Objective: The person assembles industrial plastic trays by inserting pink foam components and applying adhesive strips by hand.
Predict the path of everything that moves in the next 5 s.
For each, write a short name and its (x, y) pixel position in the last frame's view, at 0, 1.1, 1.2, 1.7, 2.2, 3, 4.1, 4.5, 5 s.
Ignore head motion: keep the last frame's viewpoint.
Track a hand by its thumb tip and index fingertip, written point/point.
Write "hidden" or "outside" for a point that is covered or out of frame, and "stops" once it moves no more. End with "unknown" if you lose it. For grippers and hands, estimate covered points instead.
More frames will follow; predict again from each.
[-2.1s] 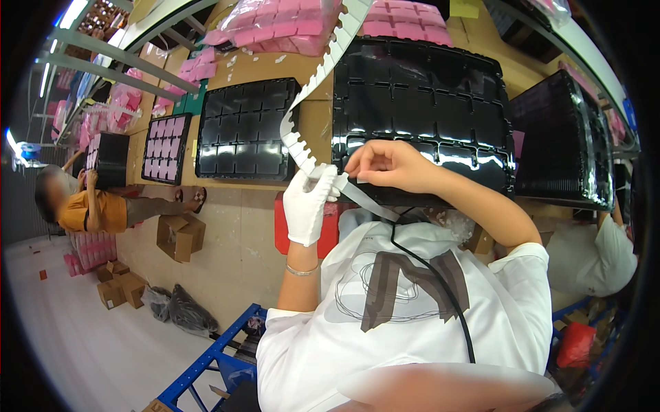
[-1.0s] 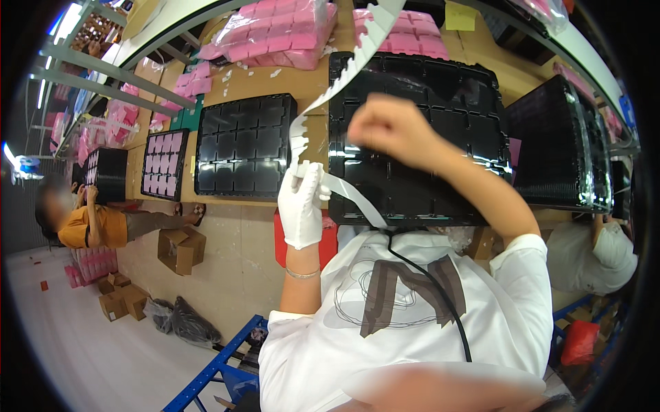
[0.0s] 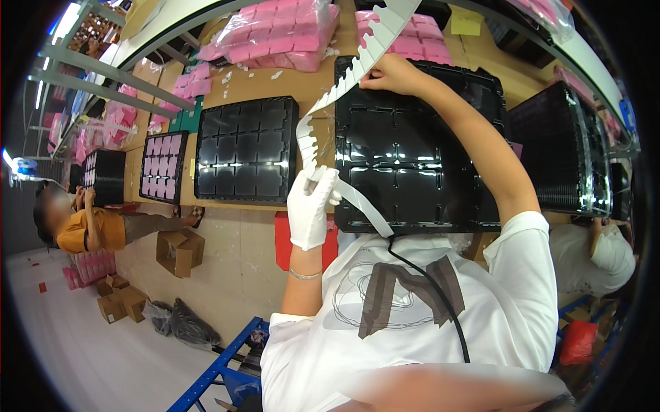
white notched adhesive tab strip: (305, 128) (390, 113) (403, 105) (416, 108) (409, 113) (415, 126) (456, 133) (454, 132) (474, 141)
left hand: (329, 175)/(326, 168) (373, 158)/(375, 153) (382, 160)/(385, 158) (381, 161)/(382, 159) (382, 166)/(382, 165) (391, 173)/(387, 172) (438, 189)/(437, 187) (436, 190)/(437, 186) (432, 212)/(428, 208)
right hand: (363, 83)/(369, 79) (486, 103)/(487, 100) (490, 91)/(491, 90) (482, 87)/(485, 85) (483, 97)/(486, 94) (485, 105)/(488, 103) (497, 208)/(503, 204) (496, 207)/(502, 204) (509, 232)/(511, 231)

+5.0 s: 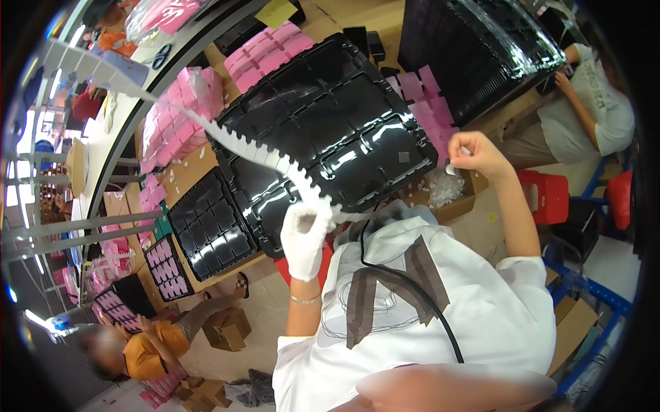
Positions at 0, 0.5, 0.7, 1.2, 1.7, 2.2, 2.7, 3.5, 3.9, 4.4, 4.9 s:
white notched adhesive tab strip: (258, 153) (287, 143) (251, 159) (213, 162) stops
pink foam grid sheet: hidden hidden hidden hidden outside outside (218, 9) (288, 61) (303, 124) (311, 136) (311, 139)
left hand: (324, 211)/(319, 210) (340, 245)/(328, 243) (334, 261)/(322, 262) (221, 238)/(220, 237) (192, 142)/(197, 142) outside outside (232, 153)/(236, 153) (263, 211)/(256, 208) (273, 213)/(255, 208) (274, 221)/(251, 212)
right hand: (448, 166)/(451, 164) (477, 173)/(476, 175) (470, 198)/(469, 195) outside outside outside outside (363, 41)/(359, 33) (386, 138)/(390, 122) (393, 143)/(399, 120) (395, 135)/(401, 112)

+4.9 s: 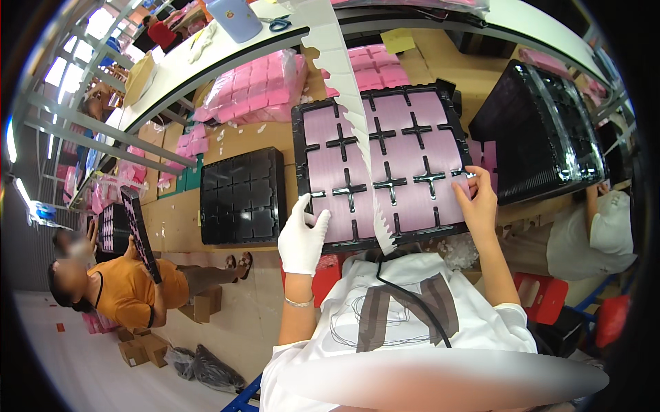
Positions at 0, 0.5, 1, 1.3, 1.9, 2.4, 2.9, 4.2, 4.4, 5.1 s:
white notched adhesive tab strip: (361, 134) (361, 134) (361, 134) (361, 134) (361, 134) (361, 134) (374, 178) (496, 164) (476, 161) (321, 185)
black plastic compartment tray: (384, 165) (384, 165) (384, 165) (384, 165) (384, 165) (384, 165) (383, 164) (214, 203) (234, 202) (234, 201)
left hand: (327, 217)/(307, 200) (318, 176)/(289, 152) (340, 136)/(321, 115) (339, 135)/(317, 114) (338, 138)/(319, 124) (340, 255)/(341, 229) (309, 228)/(301, 213) (239, 234)/(237, 226) (269, 221)/(266, 221) (353, 221)/(348, 200)
right hand: (456, 187)/(468, 171) (406, 155)/(402, 135) (359, 144)/(354, 123) (392, 125)/(390, 105) (434, 123)/(433, 107) (467, 234)/(457, 213) (385, 215)/(369, 204) (486, 175)/(452, 206) (485, 177)/(451, 206) (361, 209)/(369, 198)

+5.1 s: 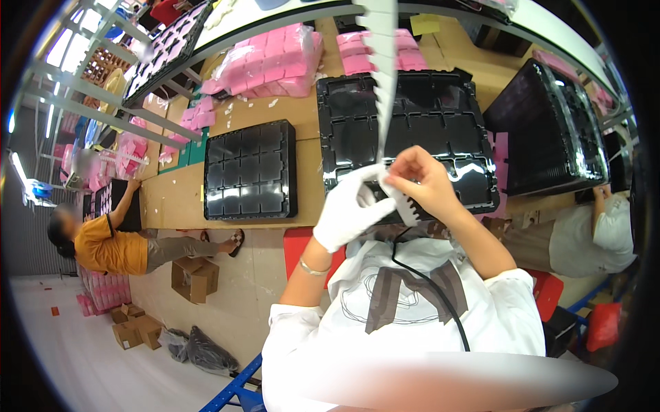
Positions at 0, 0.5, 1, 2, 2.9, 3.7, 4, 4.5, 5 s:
white notched adhesive tab strip: (384, 139) (321, 155) (282, 187) (305, 181) (304, 177) (296, 163) (302, 147) (300, 136) (300, 141)
left hand: (381, 194)/(375, 173) (357, 189)/(356, 183) (310, 207)/(309, 206) (328, 205)/(328, 207) (326, 204)/(326, 202) (308, 185)/(310, 182) (313, 183)/(314, 179) stops
right hand: (390, 182)/(398, 171) (380, 213)/(382, 208) (353, 208)/(356, 201) (346, 196)/(351, 190) (347, 197)/(350, 190) (348, 158)/(348, 153) (337, 94)/(339, 89) stops

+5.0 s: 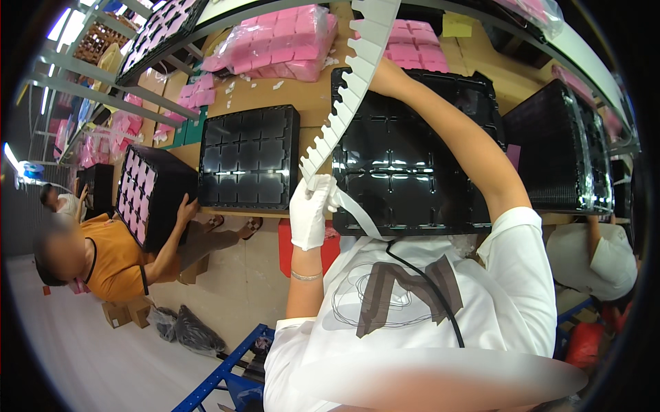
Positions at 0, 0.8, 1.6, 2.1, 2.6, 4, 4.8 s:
white notched adhesive tab strip: (322, 147) (361, 160) (398, 139) (397, 135) (431, 151) (453, 162) (490, 171)
small white adhesive tab: hidden (362, 182) (471, 96) (472, 96) hidden hidden hidden
small white adhesive tab: hidden hidden hidden hidden hidden (482, 206) (461, 196)
left hand: (324, 181)/(329, 178) (350, 176)/(346, 169) (358, 170)/(364, 170) (358, 171)/(362, 170) (399, 180)/(392, 170) (423, 187)/(422, 189) (411, 196)/(409, 197)
right hand: (353, 80)/(356, 75) (367, 183)/(365, 177) (473, 95)/(476, 94) (472, 94)/(477, 93) (470, 140)/(463, 138) (491, 209)/(497, 205) (502, 237)/(501, 239)

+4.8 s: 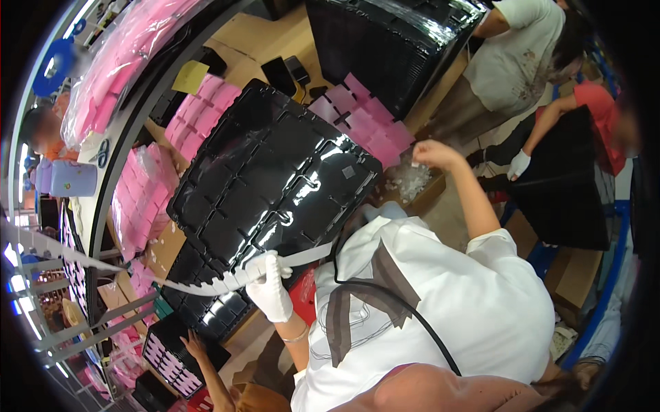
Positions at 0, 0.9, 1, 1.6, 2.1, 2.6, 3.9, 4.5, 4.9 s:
white notched adhesive tab strip: (191, 289) (150, 245) stops
pink foam grid sheet: hidden hidden hidden (116, 54) (137, 37) (126, 41) (230, 188) (254, 198) (258, 198)
left hand: (270, 255)/(272, 255) (207, 281)/(211, 277) (193, 266)/(197, 260) (144, 180)/(152, 177) (128, 72)/(131, 66) (160, 34)/(135, 32) (223, 253)/(225, 253) (236, 257)/(221, 259) (244, 266)/(224, 264)
right hand: (416, 161)/(418, 162) (252, 60)/(242, 61) (174, 34)/(158, 37) (150, 44)/(141, 36) (136, 35)/(142, 27) (102, 48)/(106, 31) (315, 157)/(318, 150) (329, 171)/(331, 154) (330, 167)/(332, 150)

